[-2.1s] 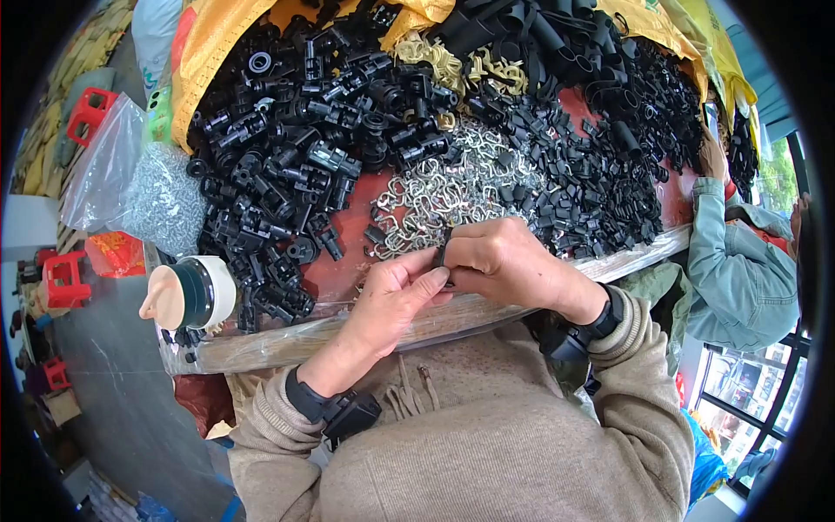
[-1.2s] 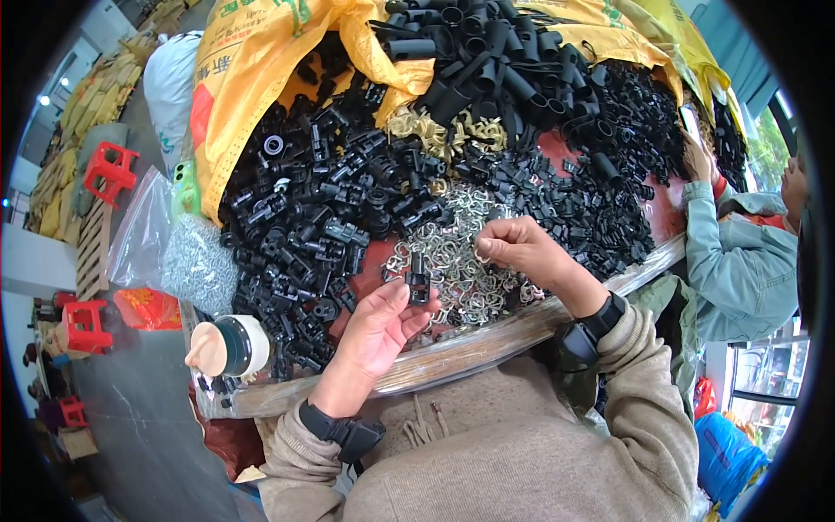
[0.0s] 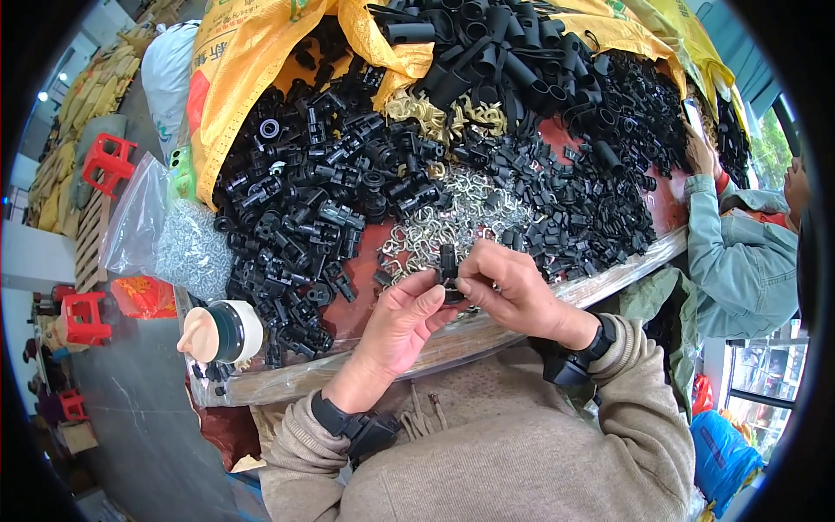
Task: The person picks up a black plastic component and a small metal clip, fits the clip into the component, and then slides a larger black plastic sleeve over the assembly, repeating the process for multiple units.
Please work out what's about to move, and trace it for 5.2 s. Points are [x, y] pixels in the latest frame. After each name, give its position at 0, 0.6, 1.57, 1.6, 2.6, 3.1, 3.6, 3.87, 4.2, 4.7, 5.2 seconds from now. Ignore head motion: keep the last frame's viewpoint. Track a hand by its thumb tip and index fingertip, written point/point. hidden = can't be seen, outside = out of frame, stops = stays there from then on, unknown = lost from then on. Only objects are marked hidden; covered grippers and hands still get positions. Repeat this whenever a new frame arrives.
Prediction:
black plastic component: [449, 274] [446, 279] [428, 258] [429, 259] [433, 269] [449, 273] [423, 275] [427, 279] [434, 281] [459, 270] [436, 265]
beige plastic clip: hidden hidden [451, 261] [451, 263] [462, 274] [450, 288] [421, 286] [426, 288] [435, 291] [454, 282] [437, 275]
small black plastic button: hidden hidden hidden hidden hidden hidden hidden hidden [555, 211] [468, 287] [447, 286]
left hand: [435, 289]/[448, 273] [436, 296]/[448, 281] [421, 277]/[434, 258] [422, 279]/[435, 261] [428, 289]/[437, 267] [438, 297]/[449, 281] [412, 287]/[425, 281] [418, 289]/[428, 283] [425, 293]/[436, 284] [453, 290]/[461, 278] [434, 279]/[444, 268]
right hand: [463, 284]/[470, 279] [460, 301]/[468, 290] [466, 248]/[463, 265] [467, 253]/[462, 269] [473, 274]/[472, 270] [456, 287]/[460, 284] [578, 224]/[582, 214] [577, 212]/[578, 201] [561, 218]/[551, 212] [478, 286]/[476, 282] [451, 300]/[459, 289]

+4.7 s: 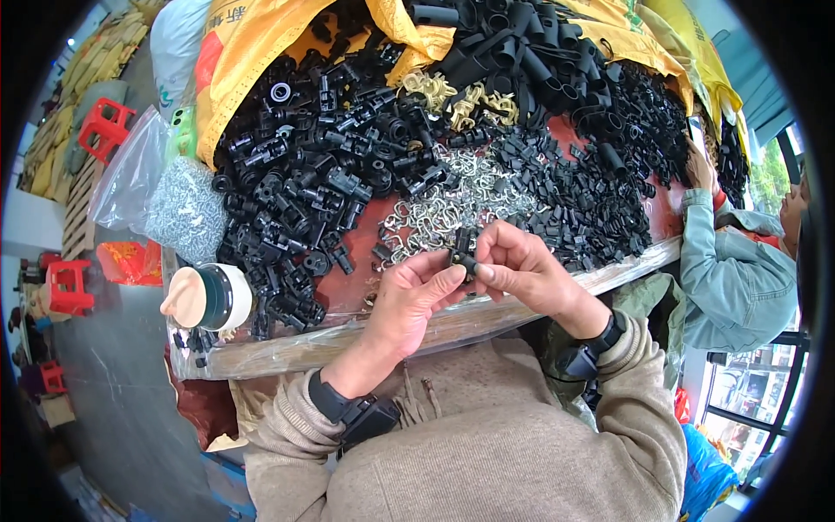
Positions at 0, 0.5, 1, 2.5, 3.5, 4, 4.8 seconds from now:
black plastic component: [463, 249] [440, 242] [432, 237] [442, 249] [445, 260] [443, 263] [451, 255]
beige plastic clip: [457, 261] [439, 253] [431, 248] [438, 260] [439, 269] [437, 271] [441, 261]
small black plastic button: [471, 266] [449, 265] [444, 258] [450, 271] [441, 267] [439, 268] [445, 258]
black plastic sleeve: [611, 158] [611, 158] [611, 158] [611, 158] [611, 158] [605, 157] [545, 213]
left hand: [456, 268]/[464, 258] [437, 257]/[447, 247] [431, 254]/[439, 238] [435, 269]/[446, 245] [434, 270]/[448, 264] [432, 271]/[441, 259] [430, 261]/[438, 244]
right hand: [482, 266]/[479, 262] [452, 279]/[461, 269] [458, 276]/[464, 268] [452, 288]/[450, 256] [504, 237]/[512, 216] [604, 171]/[615, 156] [566, 171]/[525, 180]

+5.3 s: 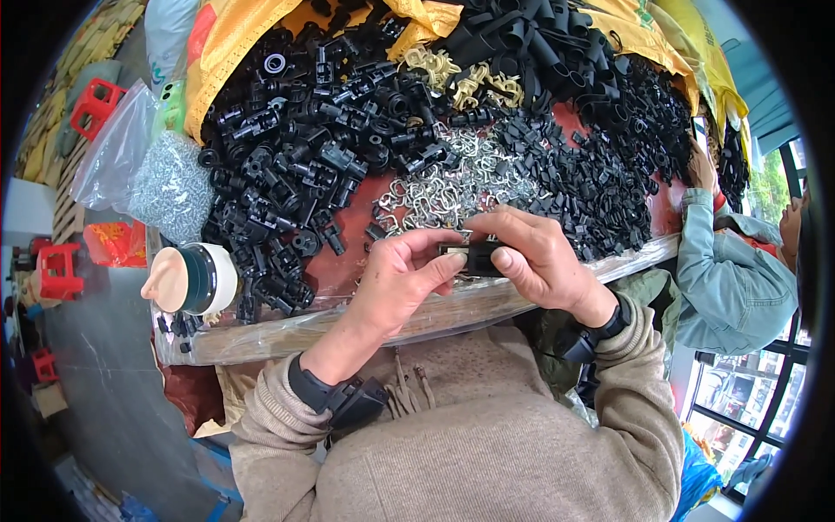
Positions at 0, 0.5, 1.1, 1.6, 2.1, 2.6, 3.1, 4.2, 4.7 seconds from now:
black plastic sleeve: [491, 258] [498, 276] [621, 282] hidden hidden hidden hidden hidden hidden
pile of black plastic sleeves: [522, 42] [522, 42] [522, 42] [522, 42] [484, 46] [507, 48] [496, 52] [536, 51] [538, 80]
left hand: [462, 257]/[465, 239] [464, 262]/[463, 234] [435, 270]/[422, 234] [376, 281]/[378, 259] [393, 317]/[394, 294] [387, 309]/[389, 294] [369, 298]/[374, 278] [390, 301]/[397, 292] [370, 177]/[377, 138]
right hand: [494, 259]/[474, 230] [537, 318]/[449, 248] [637, 285]/[615, 254] [647, 244]/[649, 212] [519, 3]/outside [548, 69]/[535, 52] outside [580, 89]/[563, 51] [543, 236]/[539, 205]

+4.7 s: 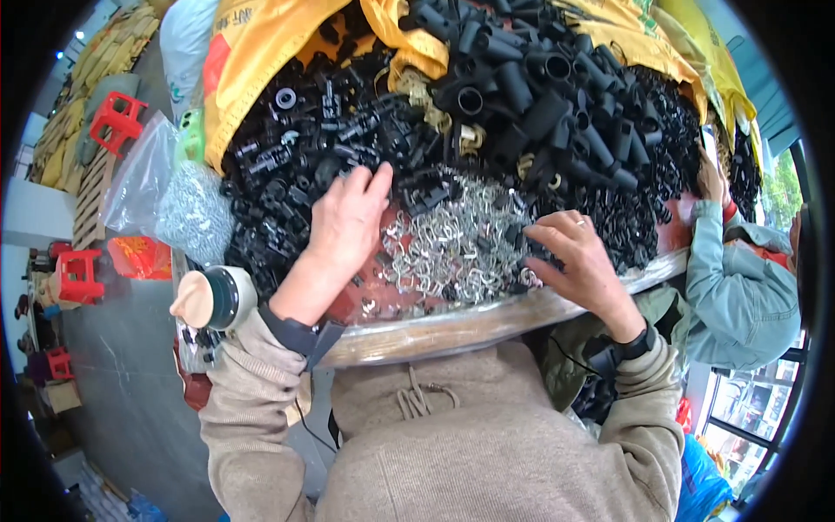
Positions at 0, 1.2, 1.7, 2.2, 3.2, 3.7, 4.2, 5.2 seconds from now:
black plastic component: hidden [450, 420] [396, 276] [424, 283] [446, 283] [449, 297] [447, 295] [435, 286]
small metal clip: hidden hidden [454, 252] [449, 275] [448, 295] hidden hidden hidden
left hand: [378, 209]/[384, 173] [447, 427]/[465, 406] [427, 285]/[425, 269] [449, 282]/[444, 278] [430, 288]/[449, 275] [442, 309]/[459, 298] [442, 307]/[459, 295] [418, 296]/[436, 284]
right hand: [540, 262]/[535, 232] [453, 257]/[451, 250] [454, 264]/[457, 265] [459, 273]/[453, 281] [459, 300]/[460, 294] [461, 316]/[461, 309] [459, 312]/[460, 305] [458, 260]/[459, 253]

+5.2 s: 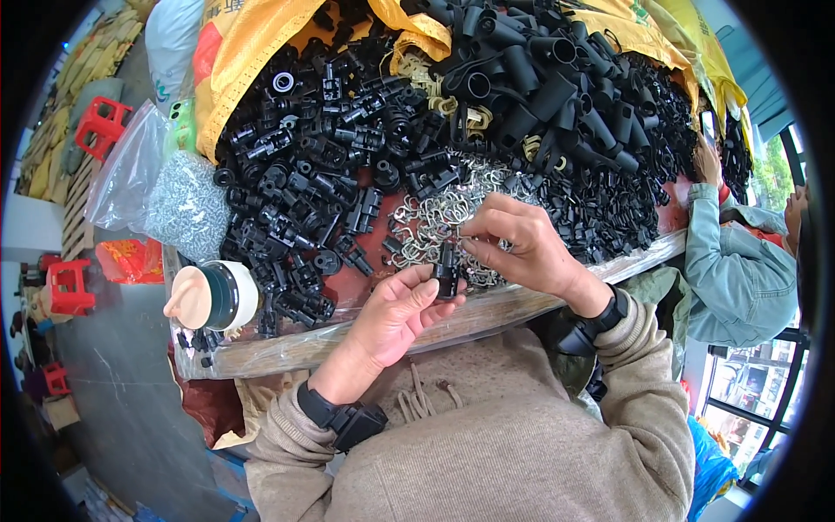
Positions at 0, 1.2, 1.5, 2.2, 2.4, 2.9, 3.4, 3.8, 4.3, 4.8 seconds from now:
black plastic component: [447, 270] [399, 251] [410, 256] [415, 255] [415, 252] [440, 259] [404, 261] [408, 255] [435, 262] [447, 271]
left hand: [431, 281]/[447, 268] [393, 265]/[403, 248] [402, 269]/[411, 253] [407, 269]/[416, 253] [408, 267]/[416, 251] [422, 274]/[438, 255] [389, 272]/[412, 256] [398, 266]/[408, 246] [413, 270]/[436, 258] [426, 284]/[449, 264]
right hand: [471, 241]/[472, 234] [464, 256]/[466, 248] [463, 251]/[466, 244] [458, 255]/[461, 245] [455, 253]/[455, 241] [464, 262]/[462, 256] [447, 282]/[445, 267] [449, 277]/[457, 269] [463, 277]/[456, 277] [467, 280]/[456, 281]

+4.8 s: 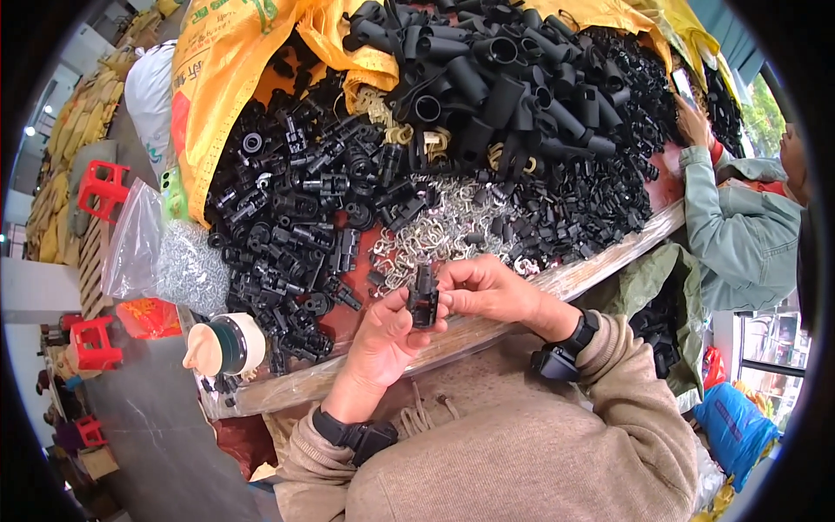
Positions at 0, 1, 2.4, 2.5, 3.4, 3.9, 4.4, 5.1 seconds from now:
left hand: [403, 312]/[427, 288] [398, 313]/[421, 289] [407, 300]/[419, 286] [412, 300]/[423, 286] [427, 314]/[438, 299] [423, 310]/[434, 297] [405, 305]/[423, 292] [403, 302]/[417, 288]
right hand: [445, 302]/[437, 303] [447, 290]/[446, 296] [449, 296]/[454, 289] [445, 301]/[451, 292] [451, 311]/[452, 304] [439, 308]/[442, 303] [451, 245]/[449, 234] [445, 232]/[448, 221]

